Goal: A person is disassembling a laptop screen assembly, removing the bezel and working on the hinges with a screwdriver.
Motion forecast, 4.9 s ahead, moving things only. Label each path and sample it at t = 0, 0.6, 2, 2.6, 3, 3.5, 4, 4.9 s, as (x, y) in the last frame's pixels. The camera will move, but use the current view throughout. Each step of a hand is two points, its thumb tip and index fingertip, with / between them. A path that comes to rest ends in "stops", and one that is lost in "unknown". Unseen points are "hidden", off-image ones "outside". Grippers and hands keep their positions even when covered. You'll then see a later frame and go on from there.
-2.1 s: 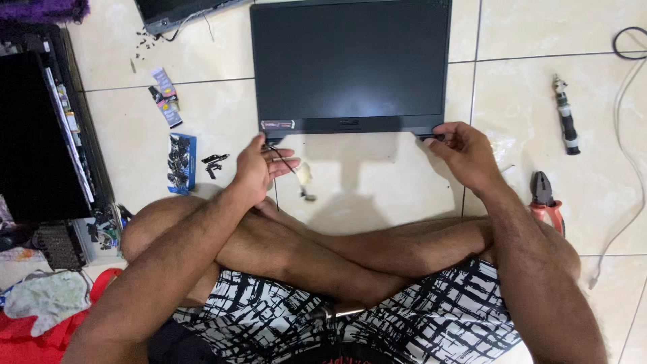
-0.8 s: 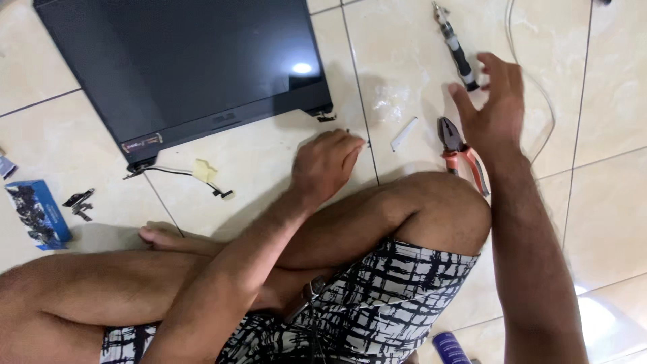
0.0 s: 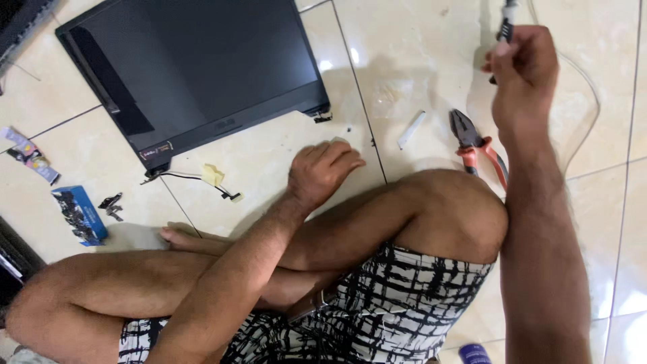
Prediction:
black and silver precision screwdriver: (504, 28) (506, 97) (385, 139) (381, 139) (365, 148) (343, 104) (321, 100) (318, 97)
left hand: (367, 159)/(354, 160) (363, 161)/(347, 155) (310, 127)/(308, 104) (318, 132)/(319, 110) (318, 143)/(322, 129) (298, 112)/(303, 100) (287, 104)/(292, 100) (286, 108)/(290, 101)
right hand: (503, 46)/(509, 48) (479, 134)/(493, 124) (393, 140)/(400, 131) (386, 138)/(393, 132) (374, 153)/(376, 142) (344, 106)/(351, 100) (321, 102)/(324, 100) (322, 105)/(299, 71)

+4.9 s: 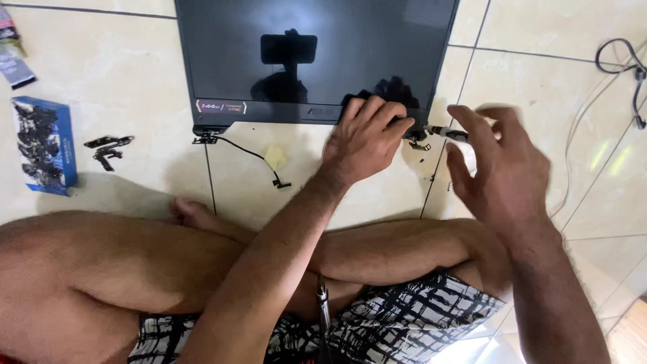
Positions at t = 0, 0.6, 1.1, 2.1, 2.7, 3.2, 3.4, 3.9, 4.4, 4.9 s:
black and silver precision screwdriver: (452, 133) (449, 135) (446, 141) (449, 165) (386, 174) (363, 181) (383, 175) (467, 140) (462, 140) (453, 136)
left hand: (396, 123)/(408, 120) (400, 128)/(412, 122) (401, 131)/(410, 126) (396, 133)/(409, 127) (164, 92)/(174, 99) (200, 124)/(187, 103) (198, 120)/(181, 103) (392, 148)/(402, 130) (397, 130)/(407, 125) (389, 133)/(407, 121)
right hand: (453, 143)/(457, 107) (452, 137)/(465, 140) (456, 147)/(455, 139) (452, 168)/(464, 163) (396, 179)/(401, 170) (369, 183)/(374, 175) (396, 182)/(401, 169) (477, 142)/(481, 135) (471, 149)/(464, 144) (479, 140)/(454, 118)

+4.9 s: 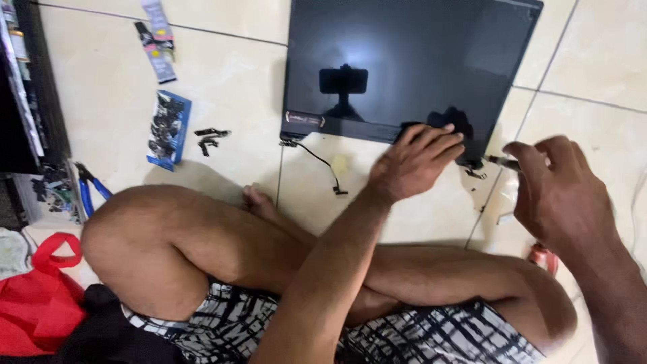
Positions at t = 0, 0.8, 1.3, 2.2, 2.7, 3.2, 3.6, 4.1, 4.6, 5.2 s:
black ASUS laptop screen assembly: (404, 66) (404, 66) (404, 66) (404, 66) (404, 66) (399, 69) (399, 74) (401, 79) (399, 85) (398, 88)
black and silver precision screwdriver: (508, 163) (514, 167) (514, 166) (574, 123) (582, 143) stops
left hand: (444, 155)/(463, 146) (442, 155)/(459, 146) (445, 151)/(459, 149) (426, 182)/(428, 193) (402, 172)/(409, 162) (380, 141)/(384, 125) (388, 148)/(392, 129) (409, 153)/(408, 141) (406, 156)/(427, 138) (425, 155)/(433, 156)
right hand: (534, 170)/(511, 146) (512, 164)/(534, 156) (519, 168)/(527, 160) (549, 141)/(566, 126) (407, 150)/(405, 119) (408, 151)/(410, 123) (407, 154)/(412, 134) (413, 156)/(430, 141) (481, 156)/(471, 152) (495, 156)/(471, 157)

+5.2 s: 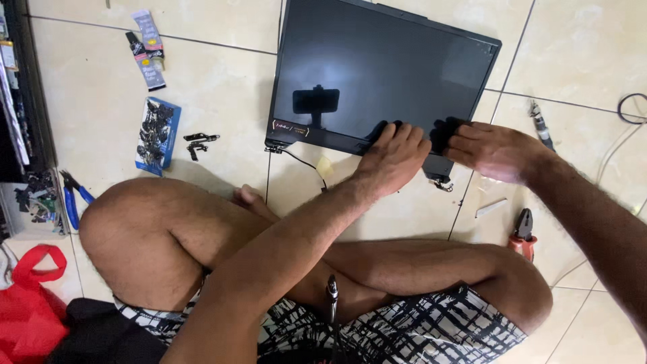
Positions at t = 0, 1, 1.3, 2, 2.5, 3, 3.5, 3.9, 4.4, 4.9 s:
black ASUS laptop screen assembly: (378, 89) (380, 75) (381, 76) (379, 77) (378, 79) (373, 77) stops
left hand: (407, 150)/(414, 151) (407, 147)/(421, 148) (405, 150)/(422, 147) (423, 150)/(422, 152) (250, 120)/(276, 101) (273, 131)/(286, 107) (270, 125)/(280, 110) (264, 143)/(284, 106) (261, 140)/(273, 110) (259, 111)/(277, 84)
right hand: (470, 149)/(449, 151) (484, 73)/(507, 36) (470, 105)/(504, 36) (433, 94)/(446, 47) (336, 147)/(319, 118) (306, 145)/(303, 117) (294, 147)/(300, 121) (287, 129)/(291, 120) (280, 124)/(286, 113) (294, 143)/(287, 114)

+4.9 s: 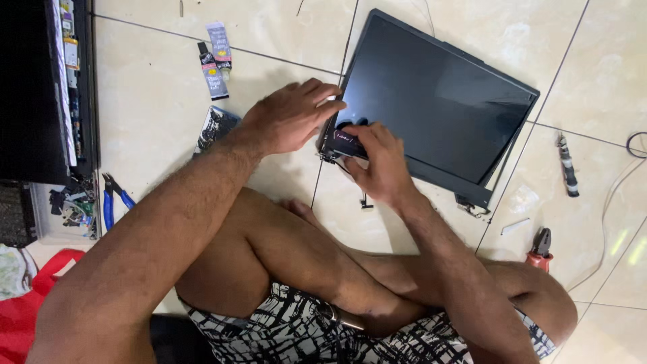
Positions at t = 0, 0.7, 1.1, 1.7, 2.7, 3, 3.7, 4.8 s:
black ASUS laptop screen assembly: (433, 107) (436, 105) (432, 108) (454, 102) (456, 98) (454, 99) (455, 97) (456, 105)
black and silver precision screwdriver: (568, 166) (568, 166) (569, 169) (397, 179) (387, 153) (382, 148) (384, 155) (618, 182)
left hand: (316, 128)/(338, 105) (331, 129)/(347, 125) (335, 133)/(349, 125) (370, 135)/(372, 134) (370, 134)/(373, 134) (370, 135)/(370, 138) (371, 138)/(368, 137) (351, 138)/(361, 141)
right hand: (346, 161)/(346, 133) (504, 120)/(524, 103) (572, 180)/(575, 175) (408, 186)/(410, 179) (380, 171)/(379, 164) (366, 170)/(372, 160) (373, 168)/(377, 162) (624, 200)/(631, 192)

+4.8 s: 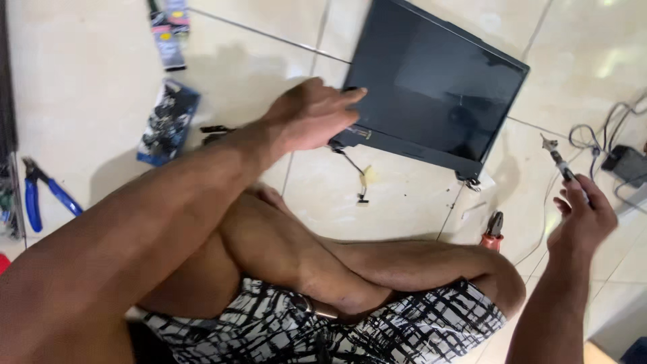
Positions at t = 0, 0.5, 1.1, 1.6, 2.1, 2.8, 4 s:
black ASUS laptop screen assembly: (432, 89) (439, 94) (443, 93) (443, 93) (443, 93) (429, 87) (408, 83)
black and silver precision screwdriver: (563, 168) (520, 177) (525, 173) stops
left hand: (327, 120)/(337, 123) (332, 129)/(343, 118) (335, 135)/(330, 120) (327, 125)/(306, 129) (334, 118)/(323, 129) (326, 132)/(326, 133) (430, 214)/(429, 204)
right hand: (569, 184)/(574, 177) (529, 181)/(535, 176) (524, 147)/(523, 148) (445, 199)/(445, 201) (377, 150)/(379, 132) (334, 140)/(336, 134) (486, 153)/(494, 139)

